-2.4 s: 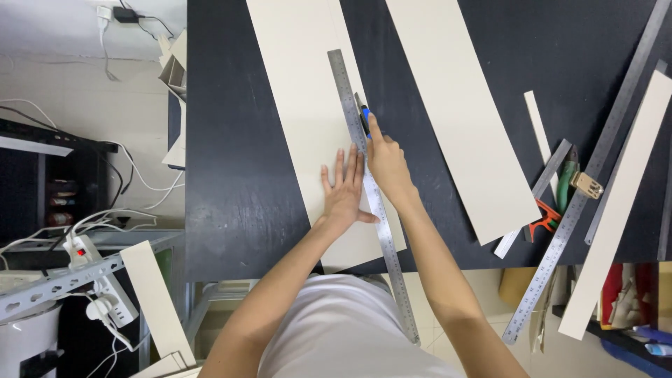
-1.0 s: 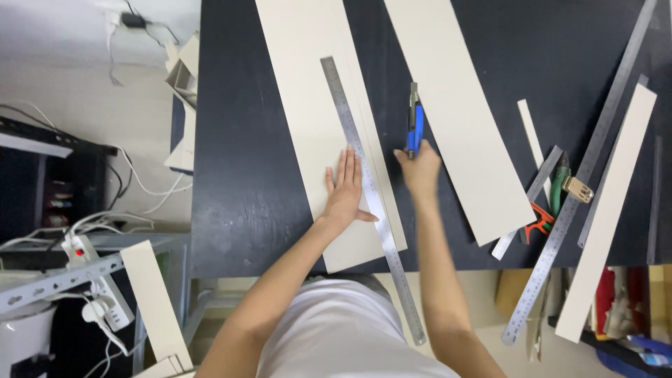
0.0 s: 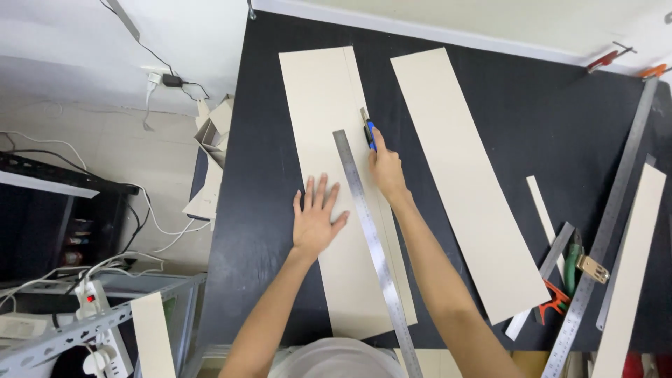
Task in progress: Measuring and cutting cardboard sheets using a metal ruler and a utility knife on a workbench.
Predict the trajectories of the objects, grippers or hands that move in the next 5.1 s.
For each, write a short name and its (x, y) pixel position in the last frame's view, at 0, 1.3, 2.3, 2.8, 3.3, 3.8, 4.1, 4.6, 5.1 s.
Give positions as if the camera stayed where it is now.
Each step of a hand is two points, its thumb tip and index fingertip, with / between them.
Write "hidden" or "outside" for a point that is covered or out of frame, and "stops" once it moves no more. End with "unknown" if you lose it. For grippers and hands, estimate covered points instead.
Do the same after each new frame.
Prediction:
blue utility knife: (369, 130) (368, 141) (419, 268) (412, 228) (425, 246) (496, 262) (557, 276) (559, 325) (540, 349)
long cardboard panel: (341, 189) (341, 189) (341, 189) (339, 189) (346, 192) (280, 168) (238, 172) (419, 209) (441, 235)
long cardboard panel: (467, 184) (467, 184) (467, 184) (467, 184) (467, 184) (467, 184) (467, 184) (467, 184) (422, 220)
long thin cardboard strip: hidden (383, 181) (383, 181) (391, 195) (407, 207) (491, 240) (588, 259) (625, 320) (570, 328)
left hand: (349, 213)/(339, 185) (347, 212)/(337, 185) (348, 216)/(339, 188) (334, 228)/(320, 204) (330, 221)/(314, 213) (269, 190)/(257, 177) (215, 194)/(203, 187) (403, 222)/(400, 214) (421, 236)/(416, 226)
right hand: (375, 153)/(373, 130) (375, 161)/(366, 140) (426, 296)/(421, 272) (400, 260)/(416, 251) (405, 278)/(415, 269) (470, 282)/(481, 276) (525, 284)/(540, 298) (520, 324)/(538, 319) (514, 374)/(519, 364)

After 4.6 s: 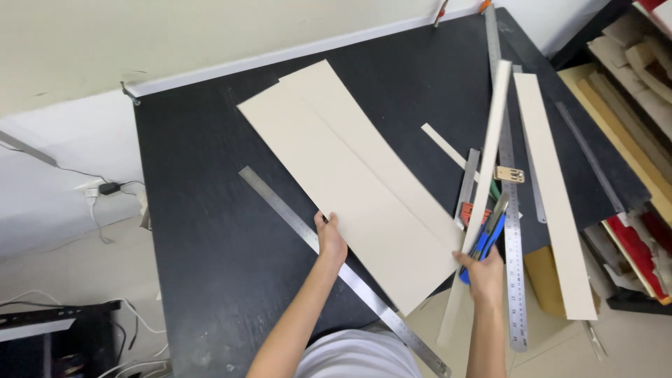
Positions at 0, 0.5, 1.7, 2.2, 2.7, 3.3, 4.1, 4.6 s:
blue utility knife: (486, 237) (487, 266) hidden hidden (357, 286) hidden hidden hidden
long cardboard panel: (346, 197) (373, 211) (296, 331) (319, 338) outside outside outside outside
long cardboard panel: (376, 158) (351, 205) (309, 307) (324, 316) outside outside outside outside
long thin cardboard strip: (481, 200) (452, 229) (441, 168) stops
left hand: (331, 213)/(327, 208) (348, 217)/(342, 212) outside outside outside outside outside outside
right hand: (455, 252)/(472, 241) (476, 299)/(478, 288) unknown

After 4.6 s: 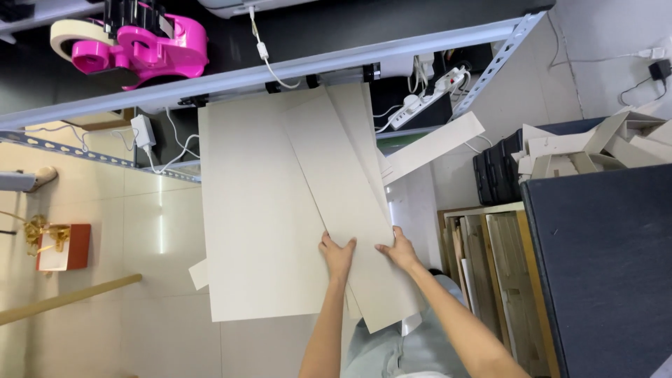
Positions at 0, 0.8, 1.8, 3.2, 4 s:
long cardboard panel: (350, 210) (359, 218) (358, 215) outside outside
long cardboard panel: (362, 178) (371, 190) (373, 169) hidden outside
stack of large cardboard sheets: (278, 208) (277, 212) (283, 222) (419, 181) outside
left hand: (355, 240)/(328, 232) (279, 302)/(277, 307) (215, 228)/(205, 234) (241, 263)/(236, 282) outside
right hand: (375, 247)/(387, 229) (389, 251)/(400, 238) (378, 204)/(388, 200) outside outside

